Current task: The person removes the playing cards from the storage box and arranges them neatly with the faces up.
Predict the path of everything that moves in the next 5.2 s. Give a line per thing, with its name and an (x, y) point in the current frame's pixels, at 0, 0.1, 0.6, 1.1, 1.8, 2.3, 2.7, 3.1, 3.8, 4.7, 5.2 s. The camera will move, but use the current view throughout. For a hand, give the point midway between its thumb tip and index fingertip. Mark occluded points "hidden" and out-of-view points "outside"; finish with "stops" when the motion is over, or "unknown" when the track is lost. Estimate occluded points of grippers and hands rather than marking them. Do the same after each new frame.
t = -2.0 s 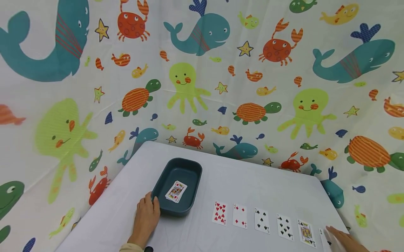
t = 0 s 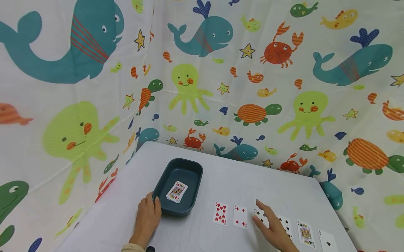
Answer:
right hand: (251, 208) (247, 208) (223, 202) (210, 197) (194, 191) (181, 183) (177, 180) (173, 185) (173, 189) (173, 192) (172, 193)

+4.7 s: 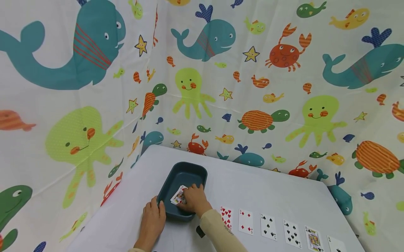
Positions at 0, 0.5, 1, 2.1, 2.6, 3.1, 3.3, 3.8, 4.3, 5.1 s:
queen of diamonds playing card: (181, 195) (179, 196) (182, 192) (207, 209) (218, 226) (226, 249) outside outside stops
right hand: (178, 201) (176, 202) (178, 196) (203, 213) (213, 230) outside outside outside outside outside

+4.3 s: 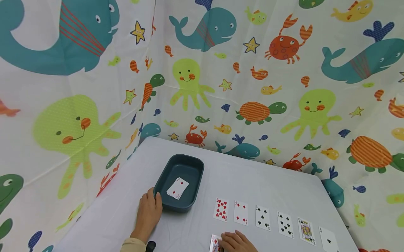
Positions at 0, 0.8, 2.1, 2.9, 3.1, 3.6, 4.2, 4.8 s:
right hand: outside outside (197, 201) (179, 185) (175, 186) (173, 191) (173, 194) (174, 196)

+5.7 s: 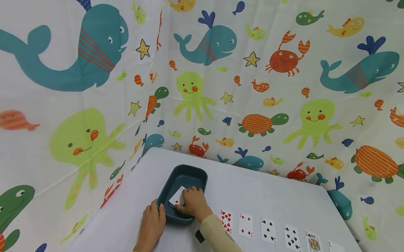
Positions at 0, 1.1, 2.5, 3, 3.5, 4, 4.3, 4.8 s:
two of diamonds playing card: (179, 197) (187, 190) (220, 206) (232, 222) (245, 240) outside outside outside
right hand: (176, 201) (183, 193) (215, 210) (229, 227) (241, 245) outside outside outside

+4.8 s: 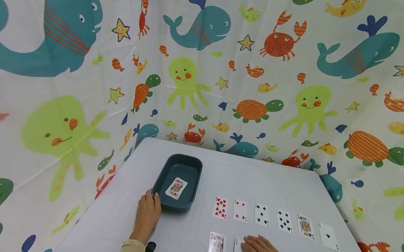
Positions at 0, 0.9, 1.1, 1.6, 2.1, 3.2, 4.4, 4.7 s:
right hand: outside (237, 247) (234, 233) (224, 210) (213, 192) (184, 178) (172, 188) (173, 189)

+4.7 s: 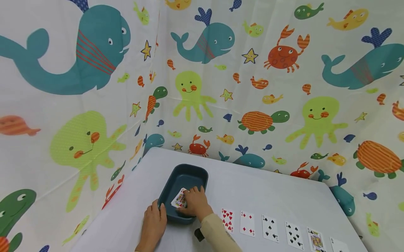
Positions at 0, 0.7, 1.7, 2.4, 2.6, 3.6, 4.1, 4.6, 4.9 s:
king of hearts playing card: (181, 198) (180, 198) (179, 195) (180, 192) (182, 190) (209, 196) (236, 204) (257, 220) (267, 234)
right hand: (177, 202) (178, 203) (177, 201) (178, 196) (179, 195) (207, 200) (234, 210) (254, 226) (264, 241)

